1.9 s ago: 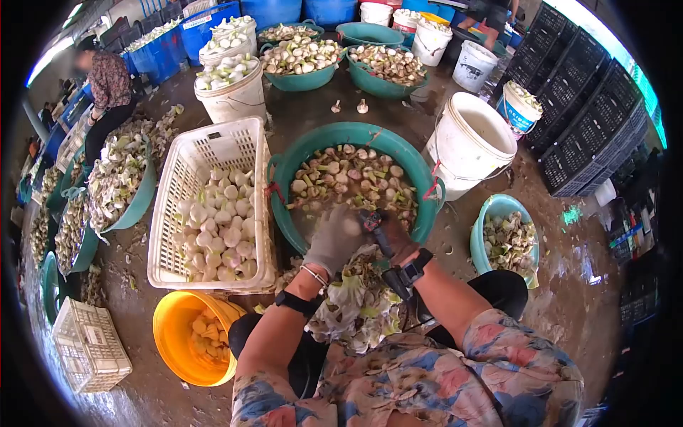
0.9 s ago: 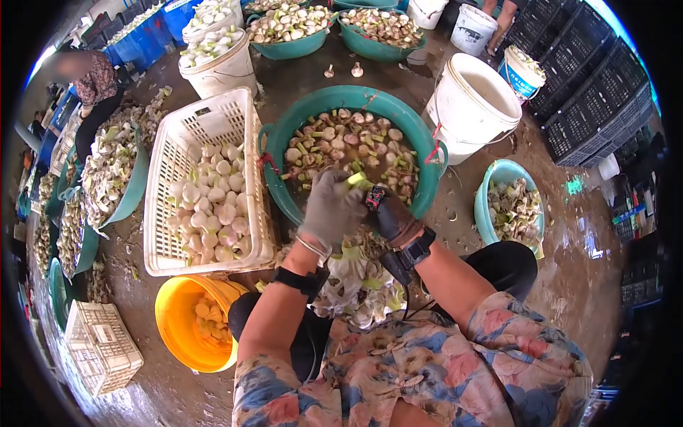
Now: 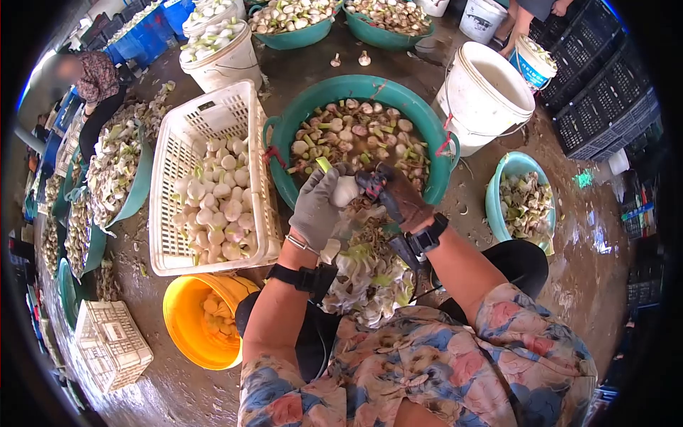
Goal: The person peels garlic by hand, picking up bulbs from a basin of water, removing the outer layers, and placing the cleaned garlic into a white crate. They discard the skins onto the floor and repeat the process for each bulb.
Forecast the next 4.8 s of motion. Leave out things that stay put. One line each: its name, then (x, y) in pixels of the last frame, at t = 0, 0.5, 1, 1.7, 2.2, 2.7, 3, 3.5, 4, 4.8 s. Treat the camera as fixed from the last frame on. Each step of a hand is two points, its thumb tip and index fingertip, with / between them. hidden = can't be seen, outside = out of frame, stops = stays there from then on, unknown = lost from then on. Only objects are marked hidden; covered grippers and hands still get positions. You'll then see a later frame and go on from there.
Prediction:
small peeling knife with dark wrapped handle: (372, 186) (372, 204) (369, 190) (365, 174) (375, 163) (375, 178) (380, 190) (380, 196) (386, 194) (395, 198)
garlic bulb: (344, 190) (341, 184) (248, 143) hidden hidden hidden hidden hidden hidden hidden
garlic bulb: hidden hidden hidden hidden hidden (352, 182) (356, 192) (355, 196) (354, 188) (362, 205)
left hand: (322, 169)/(338, 166) (330, 170)/(344, 166) (221, 153)/(246, 139) (309, 160)/(316, 157) (321, 161)/(323, 157) (367, 197)/(345, 158) (371, 212)/(348, 169) (365, 216)/(348, 171) (359, 190)/(356, 170) (353, 189)/(358, 181)
right hand: (368, 175)/(363, 177) (366, 196)/(360, 191) (345, 216)/(343, 214) (362, 178)/(358, 178) (377, 161)/(377, 159) (366, 173)/(363, 167) (372, 183)/(365, 178) (378, 190)/(369, 186) (379, 189)/(371, 180) (389, 201)/(397, 193)

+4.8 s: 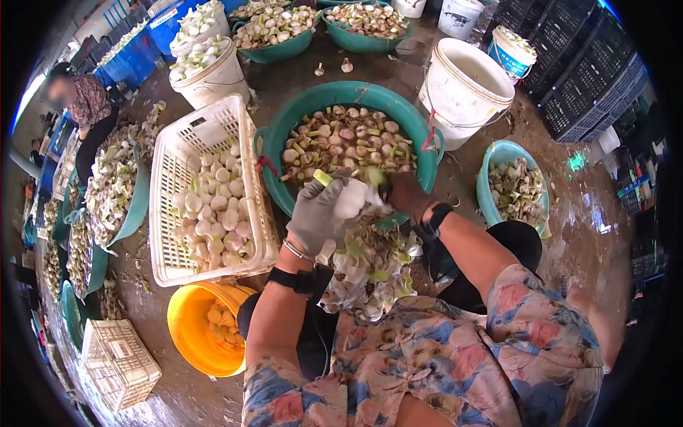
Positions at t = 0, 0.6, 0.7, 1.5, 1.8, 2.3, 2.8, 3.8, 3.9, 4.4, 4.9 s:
small peeling knife with dark wrapped handle: (383, 192) (364, 181) (369, 181) (359, 191) (357, 255) (396, 144) (389, 163) (372, 203) (379, 210) (390, 216) (413, 217)
garlic bulb: (349, 197) (340, 185) (341, 188) (330, 201) (317, 189) (394, 123) hidden hidden hidden hidden hidden
garlic bulb: hidden hidden hidden hidden hidden hidden hidden (351, 207) (353, 211) (373, 221) (398, 214)
left hand: (339, 183)/(343, 175) (321, 169)/(328, 169) (324, 178)/(329, 178) (314, 178)/(336, 179) (312, 182)/(314, 170) (364, 205)/(352, 186) (376, 258)/(365, 250) (367, 219)/(343, 189) (369, 222)/(345, 195) (395, 230)/(368, 205) (412, 212)/(399, 205)
right hand: (377, 195)/(384, 188) (358, 177)/(357, 176) (364, 172)/(363, 172) (355, 195)/(344, 178) (359, 252)/(349, 244) (409, 113)/(393, 113) (382, 196)/(377, 191) (372, 190)/(357, 193) (374, 197)/(361, 196) (391, 204)/(378, 204) (410, 214)/(402, 210)

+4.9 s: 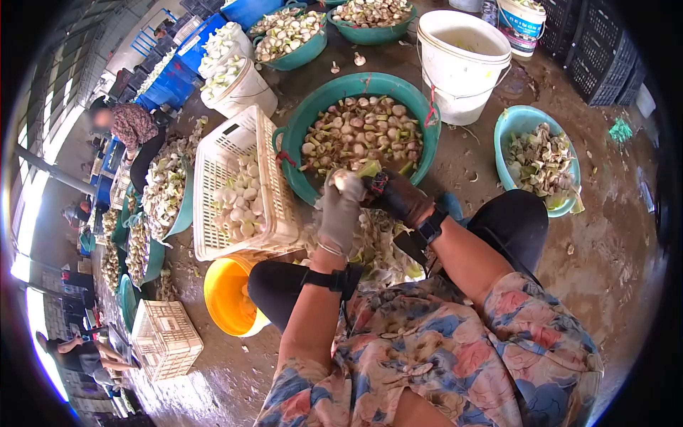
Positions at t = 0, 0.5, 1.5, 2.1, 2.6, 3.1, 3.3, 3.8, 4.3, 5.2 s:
small peeling knife with dark wrapped handle: (375, 185) (377, 185) (374, 187) (382, 195) (385, 192) (381, 194) (379, 202) (381, 181) hidden hidden
garlic bulb: (347, 180) (355, 184) (349, 186) (353, 193) (360, 197) (352, 191) (338, 185) (373, 165) hidden hidden
left hand: (354, 177)/(354, 174) (335, 171)/(359, 181) (335, 177)/(347, 174) (348, 191)/(348, 178) (356, 191)/(360, 182) (329, 176)/(348, 174) (318, 174)/(340, 167) (334, 166)/(339, 163) (291, 154)/(300, 152) (281, 160)/(289, 156)
right hand: (369, 182)/(363, 179) (369, 182)/(365, 178) (367, 182)/(362, 184) (382, 189)/(382, 191) (375, 189)/(374, 194) (376, 196)/(376, 200) (378, 208)/(383, 205) (373, 164)/(365, 165) (346, 188)/(352, 186) (333, 177)/(337, 176)

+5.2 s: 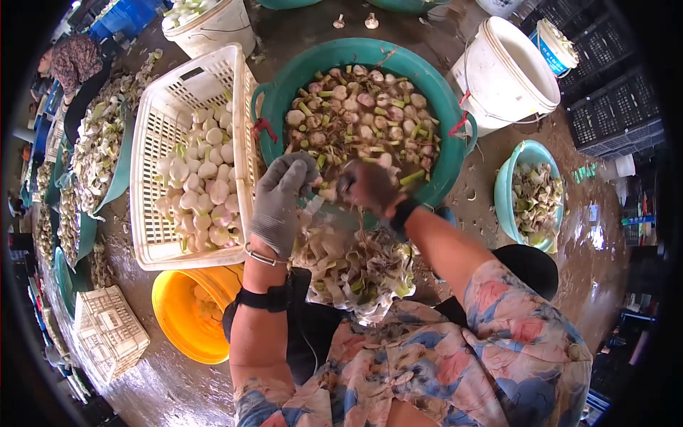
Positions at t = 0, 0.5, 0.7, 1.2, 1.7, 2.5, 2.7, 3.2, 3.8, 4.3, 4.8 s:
small peeling knife with dark wrapped handle: hidden (373, 159) (375, 183) (399, 215) hidden hidden hidden hidden hidden hidden (405, 211)
garlic bulb: (347, 186) (348, 170) (353, 190) (367, 218) (365, 225) (378, 220) (383, 224) (341, 203) hidden hidden hidden
left hand: (298, 163)/(308, 156) (351, 180)/(325, 148) (363, 203)/(346, 169) (378, 234)/(362, 195) (383, 244)/(363, 202) (367, 201)/(358, 195) (389, 235)/(392, 208) (309, 183)/(340, 179) (270, 146)/(293, 141) (341, 164)/(347, 160) (396, 243)/(386, 208)
right hand: (347, 183)/(349, 180) (364, 158)/(358, 156) (367, 175)/(362, 175) (391, 207)/(386, 217) (393, 212)/(382, 204) (400, 216)/(389, 206) (395, 236)/(388, 223) (375, 274)/(363, 258) (403, 189)/(405, 186) (411, 185)/(412, 184) (394, 216)/(388, 201)

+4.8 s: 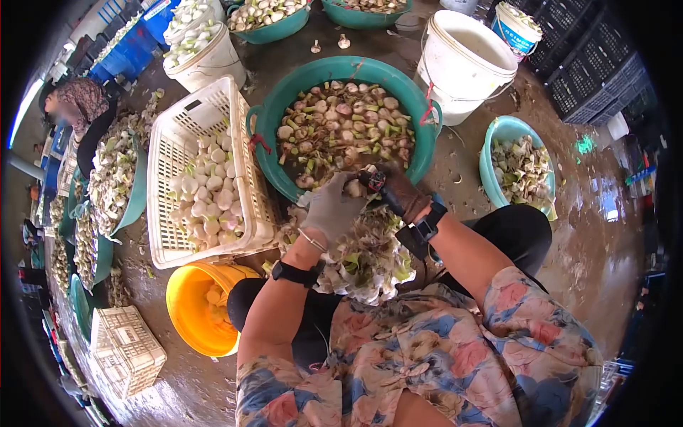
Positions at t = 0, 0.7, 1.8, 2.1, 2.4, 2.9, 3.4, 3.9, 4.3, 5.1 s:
small peeling knife with dark wrapped handle: (374, 180) (384, 200) (369, 250) (355, 225) (357, 204) (359, 167) (372, 188) (392, 194) (392, 194) hidden
garlic bulb: (354, 188) (364, 199) (303, 193) (180, 284) hidden hidden hidden hidden hidden hidden
garlic bulb: hidden hidden hidden hidden hidden (337, 180) (356, 196) (370, 193) (375, 192) (326, 179)
left hand: (364, 202)/(353, 176) (352, 191)/(365, 186) (286, 189)/(297, 180) (159, 265)/(153, 255) (253, 151)/(252, 141) (346, 189)/(331, 164) (374, 209)/(351, 176) (371, 189)/(378, 188) (374, 187)/(362, 175) (303, 163)/(327, 160)
right hand: (364, 185)/(358, 175) (378, 195)/(370, 190) (373, 250)/(363, 243) (358, 230)/(353, 219) (364, 171)/(366, 167) (354, 170)/(349, 168) (368, 196)/(362, 189) (383, 200)/(375, 191) (384, 193)/(377, 184) (355, 228)/(347, 219)

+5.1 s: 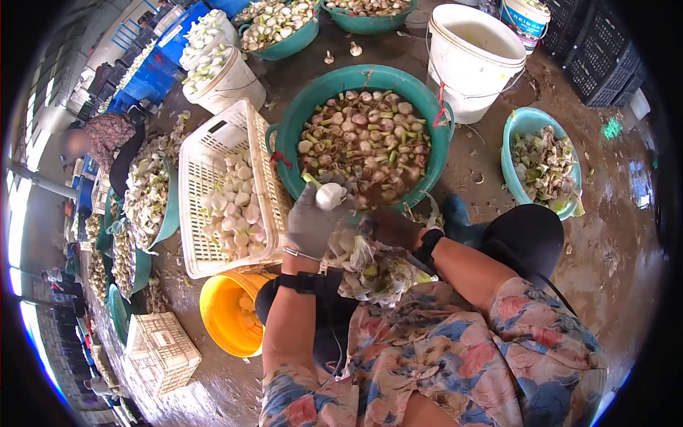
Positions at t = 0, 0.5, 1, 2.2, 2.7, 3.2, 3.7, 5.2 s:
garlic bulb: (331, 195) (258, 169) hidden hidden hidden hidden hidden hidden
left hand: (308, 183)/(331, 177) (241, 171)/(257, 159) (274, 160)/(285, 156) (340, 204)/(323, 184) (342, 193)/(318, 175) (335, 184)/(331, 180) (323, 192)/(321, 174) (252, 171)/(263, 166)
right hand: (367, 238)/(360, 230) (325, 216)/(319, 213) (380, 157)/(379, 159) (343, 216)/(335, 195) (345, 199)/(341, 194) (341, 186)/(339, 183) (334, 204)/(333, 205) (344, 172)/(349, 163)

